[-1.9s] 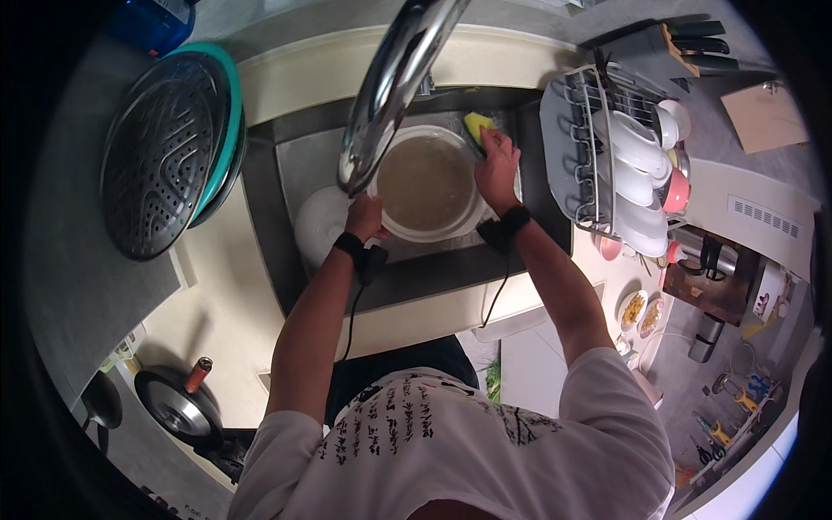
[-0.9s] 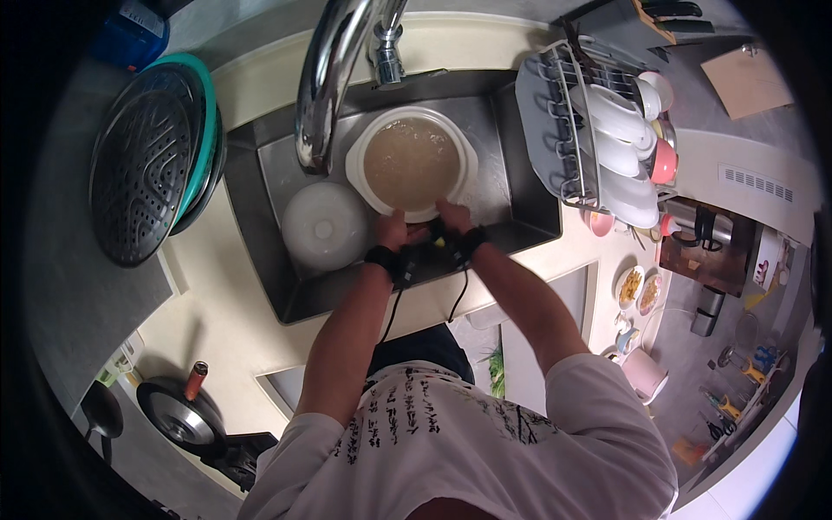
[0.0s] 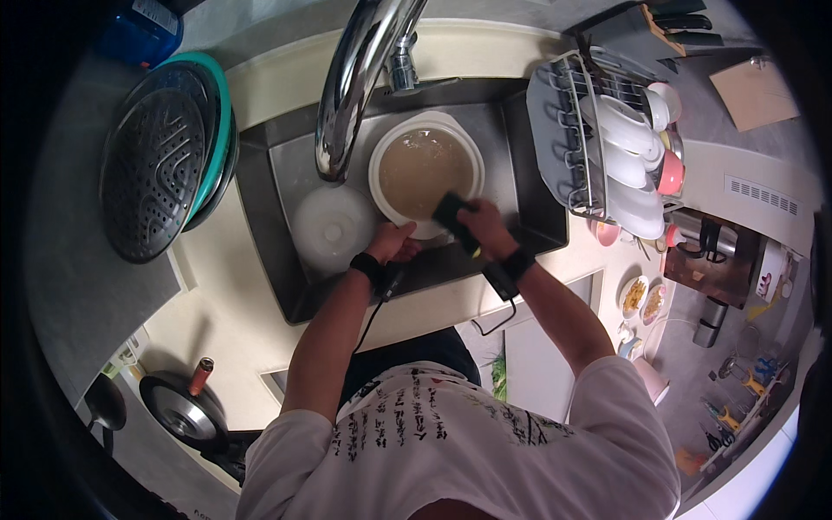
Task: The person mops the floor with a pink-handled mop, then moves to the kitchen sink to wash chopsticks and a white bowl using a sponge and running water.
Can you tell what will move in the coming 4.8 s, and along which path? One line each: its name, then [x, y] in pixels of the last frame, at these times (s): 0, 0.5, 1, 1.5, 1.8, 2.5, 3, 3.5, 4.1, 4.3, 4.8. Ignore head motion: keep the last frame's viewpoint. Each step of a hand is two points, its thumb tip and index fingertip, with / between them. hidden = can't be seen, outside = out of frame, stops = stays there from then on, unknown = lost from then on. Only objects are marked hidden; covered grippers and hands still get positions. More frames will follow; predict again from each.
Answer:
yellow and green sponge: [456, 221] [396, 174] [464, 181] [402, 159] [403, 197] [430, 193] [415, 141] [403, 144] [459, 153] [412, 136] [387, 175]
left hand: [412, 224]/[413, 232] [389, 201]/[385, 196] [388, 206]/[383, 195] [388, 207]/[384, 193] [386, 206]/[385, 194] [387, 200]/[382, 196] [388, 200]/[383, 194] [393, 205]/[390, 195] [392, 199]/[385, 195] [396, 200]/[391, 193] [380, 205]/[383, 202]
right hand: [458, 212]/[457, 207] [388, 165]/[395, 158] [438, 206]/[434, 199] [427, 174]/[416, 157] [422, 199]/[415, 190] [436, 193]/[442, 195] [397, 149]/[393, 149] [391, 147]/[388, 148] [426, 130]/[419, 131] [391, 159]/[392, 158] [396, 196]/[393, 188]

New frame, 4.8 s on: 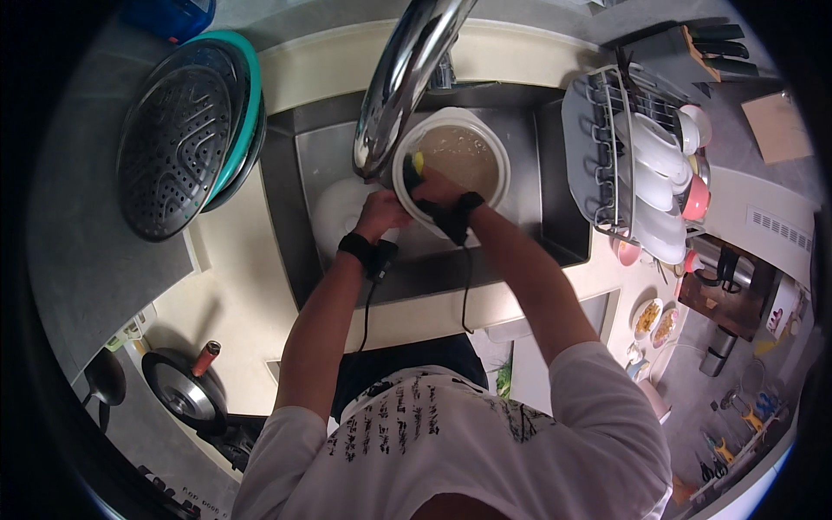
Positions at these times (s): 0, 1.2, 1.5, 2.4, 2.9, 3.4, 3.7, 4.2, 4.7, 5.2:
white ceramic pot: [451, 169] [460, 179] [466, 174] [473, 170] [436, 181] [446, 161] [475, 164] [479, 173] [472, 179] [475, 181]
yellow and green sponge: [413, 173] [544, 190] [528, 180] [503, 134] [464, 230] [477, 223] [484, 240] [525, 242] [511, 222] [440, 233]
left hand: [404, 202]/[408, 200] [478, 188]/[459, 189] [460, 153]/[459, 166] [474, 144]/[469, 160] [395, 157]/[410, 156] [471, 179]/[458, 169] [500, 208]/[493, 199] [483, 227]/[485, 223] [455, 233]/[460, 227] [422, 184]/[433, 183]
right hand: [421, 195]/[419, 186] [540, 186]/[539, 182] [520, 204]/[535, 167] [500, 129]/[492, 130] [474, 197]/[459, 197] [466, 209]/[465, 200] [493, 210]/[479, 204] [525, 227]/[523, 224] [521, 213]/[503, 205] [445, 208]/[429, 208]

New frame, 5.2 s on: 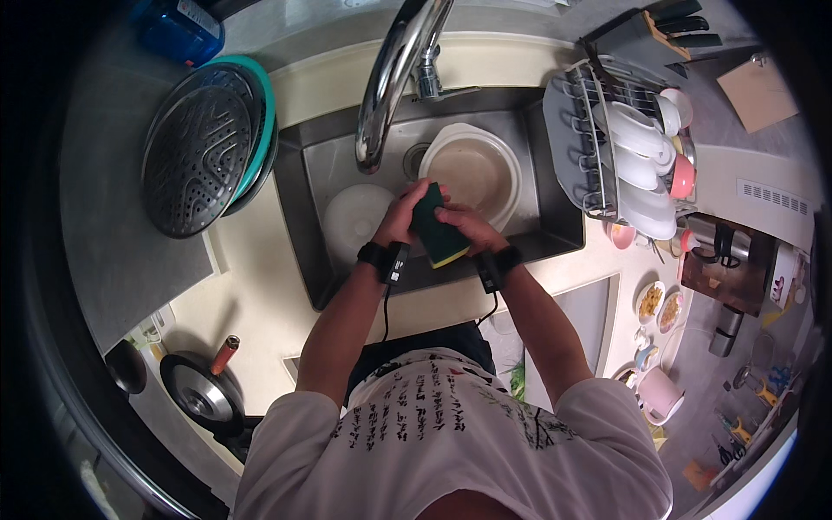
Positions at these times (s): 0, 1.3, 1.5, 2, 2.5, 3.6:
yellow and green sponge: [439, 227] [421, 213] [414, 214] [488, 160] outside outside
left hand: [421, 185]/[431, 184] [398, 196]/[416, 194] [396, 197]/[413, 204] [351, 211]/[364, 216] [342, 232]/[351, 229] [327, 240]/[333, 242]
right hand: [442, 205]/[429, 207] [406, 200]/[404, 205] [398, 210]/[398, 216] [514, 162]/[497, 138] [538, 1]/outside [186, 39]/[189, 65]

